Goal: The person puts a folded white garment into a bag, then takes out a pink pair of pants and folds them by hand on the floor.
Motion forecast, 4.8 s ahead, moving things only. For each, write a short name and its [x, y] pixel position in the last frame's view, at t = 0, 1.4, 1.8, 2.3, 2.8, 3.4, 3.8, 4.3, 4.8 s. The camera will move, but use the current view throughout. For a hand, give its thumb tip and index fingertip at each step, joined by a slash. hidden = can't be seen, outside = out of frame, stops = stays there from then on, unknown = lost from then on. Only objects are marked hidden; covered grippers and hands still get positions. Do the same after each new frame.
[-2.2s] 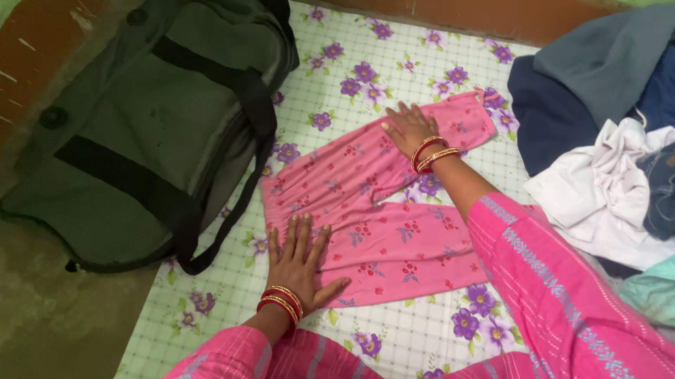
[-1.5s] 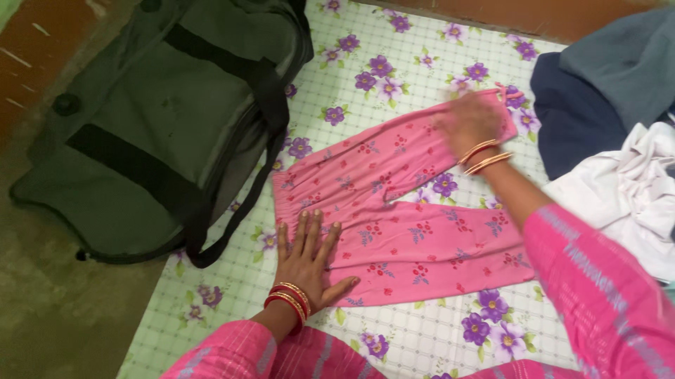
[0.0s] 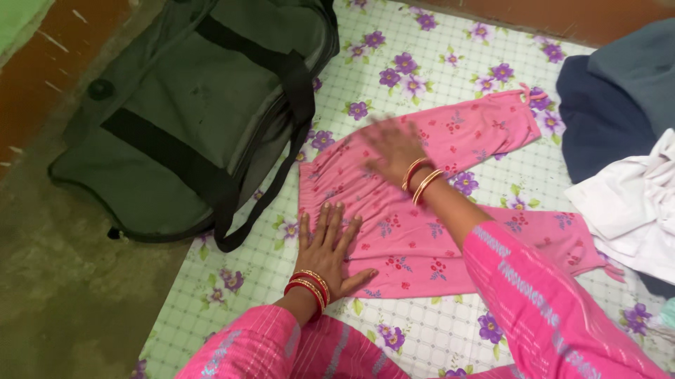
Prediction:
pink floral pants: [406, 216] [417, 219] [417, 215] [417, 213] [441, 232] [430, 225] [432, 248] [431, 247] [443, 251]
left hand: [375, 271]/[357, 212] [313, 244]/[283, 198] [313, 163]/[310, 151] [328, 163]/[323, 151] [348, 261]/[368, 254] [345, 265]/[359, 252] [326, 283]/[322, 270] [333, 254]/[302, 257] [334, 255]/[315, 247]
right hand: [355, 170]/[352, 131] [507, 251]/[531, 210] [506, 252]/[531, 212] [505, 251]/[528, 211] [519, 204]/[529, 192] [529, 147]/[533, 150] [576, 256]/[580, 250] [547, 236]/[558, 238] [588, 254]/[594, 254]

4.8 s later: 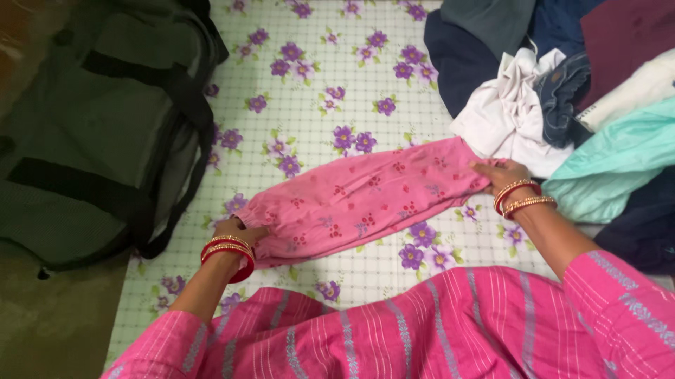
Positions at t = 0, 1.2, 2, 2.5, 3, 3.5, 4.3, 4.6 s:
pink floral pants: [361, 200] [353, 202] [356, 194] [359, 188] [359, 174] [357, 193] [356, 194] [363, 193]
left hand: [267, 232]/[251, 232] [245, 247]/[233, 247] [259, 230]/[245, 234] [261, 223]/[257, 220] [240, 204]/[237, 193] [253, 234]/[231, 217] [336, 235]/[316, 183] [341, 234]/[319, 184]
right hand: [475, 165]/[482, 164] [463, 180]/[480, 166] [460, 178]/[473, 157] [458, 171]/[473, 171] [471, 145]/[474, 127] [464, 170]/[475, 155] [371, 193]/[382, 156] [416, 175]/[430, 143]

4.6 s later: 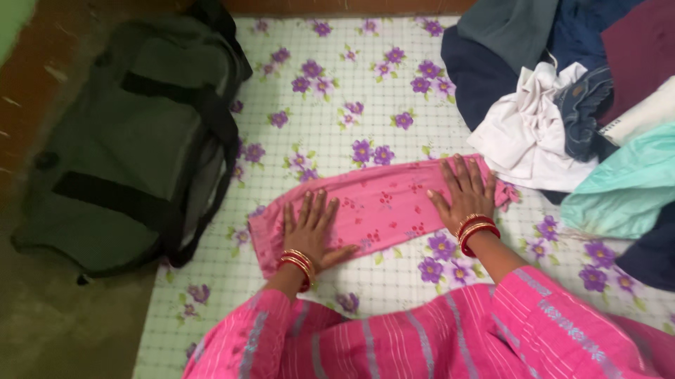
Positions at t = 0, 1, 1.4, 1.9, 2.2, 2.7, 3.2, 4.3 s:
pink floral pants: [378, 208] [368, 207] [367, 208] [360, 207] [366, 207] [373, 203] [369, 209] [381, 206]
left hand: [356, 249]/[334, 199] [313, 254]/[292, 206] [316, 253]/[290, 205] [311, 254]/[287, 204] [312, 255]/[287, 205] [353, 235]/[335, 196] [435, 211]/[419, 170] [408, 222]/[383, 183]
right hand: [430, 191]/[444, 160] [428, 192]/[442, 160] [350, 223]/[355, 190] [406, 195]/[416, 161] [439, 184]/[447, 154] [436, 192]/[454, 152] stops

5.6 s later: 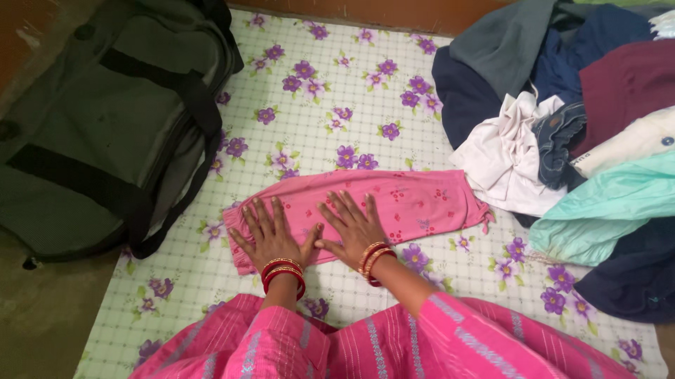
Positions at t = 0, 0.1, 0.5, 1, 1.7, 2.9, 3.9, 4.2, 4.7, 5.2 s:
pink floral pants: [359, 214] [357, 213] [355, 214] [353, 215] [362, 211] [368, 213] [357, 210] [359, 212] [349, 215] [324, 217]
left hand: [321, 226]/[274, 197] [320, 227]/[274, 198] [320, 226]/[272, 198] [320, 227]/[274, 198] [313, 229]/[276, 200] [326, 234]/[294, 199] [323, 228]/[289, 191] [310, 242]/[281, 207] [266, 211]/[209, 201] [256, 222]/[226, 229]
right hand: [317, 244]/[319, 201] [321, 241]/[325, 200] [400, 209]/[414, 172] [378, 233]/[378, 194] [429, 202]/[436, 171] [432, 204]/[442, 173] [448, 206]/[468, 181] [453, 210]/[486, 200] [434, 182]/[444, 175] [358, 229]/[360, 220]

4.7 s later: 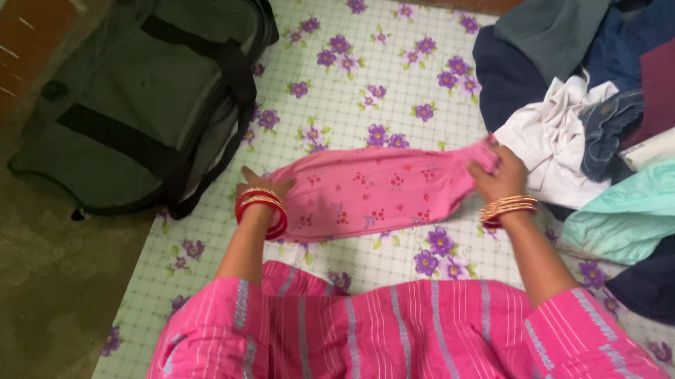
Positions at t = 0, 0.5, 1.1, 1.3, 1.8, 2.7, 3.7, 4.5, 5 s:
pink floral pants: [378, 192] [352, 192] [352, 191] [349, 194] [350, 194] [344, 192] [340, 191] [344, 192] [342, 197]
left hand: [295, 182]/[241, 169] [284, 193]/[256, 198] [284, 202]/[266, 209] [286, 202]/[264, 204] [282, 204]/[260, 200] [318, 178]/[309, 176] [381, 183]/[371, 170] [365, 190]/[353, 173] [413, 222]/[398, 172]
right hand: [469, 163]/[480, 156] [385, 206]/[388, 197] [357, 221]/[370, 179] [351, 236]/[364, 187] [372, 207]/[378, 198] [366, 203]/[372, 180] [416, 209]/[407, 201] [404, 182]/[404, 168] [400, 200]/[419, 166]

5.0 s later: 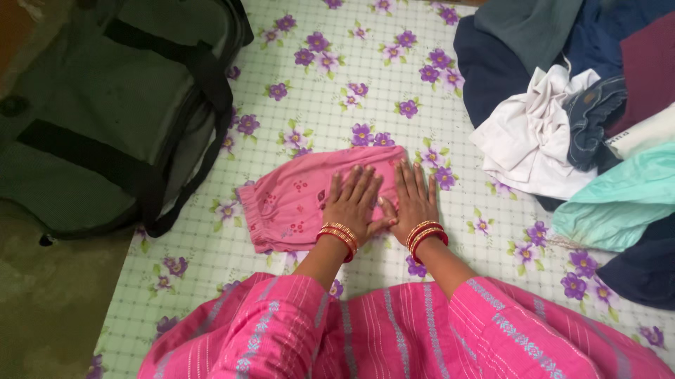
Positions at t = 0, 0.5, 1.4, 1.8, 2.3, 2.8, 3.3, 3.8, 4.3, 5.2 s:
pink floral pants: [325, 199] [330, 198] [327, 195] [328, 197] [359, 189] [366, 189] [365, 189] [364, 197] [385, 182] [384, 178]
left hand: [397, 220]/[380, 171] [349, 207]/[338, 172] [382, 212]/[366, 167] [263, 206]/[226, 213] [324, 162]/[305, 166] [369, 182]/[359, 171] [376, 207]/[353, 158] [365, 191]/[358, 162] [339, 195]/[328, 194] [381, 191]/[360, 156]
right hand: [383, 198]/[400, 163] [377, 199]/[396, 165] [376, 186]/[390, 148] [373, 187]/[389, 150] [375, 187]/[390, 151] [404, 176]/[401, 159] [393, 181]/[406, 174] [372, 186]/[376, 156] [396, 150]/[394, 131] [402, 180]/[412, 146]

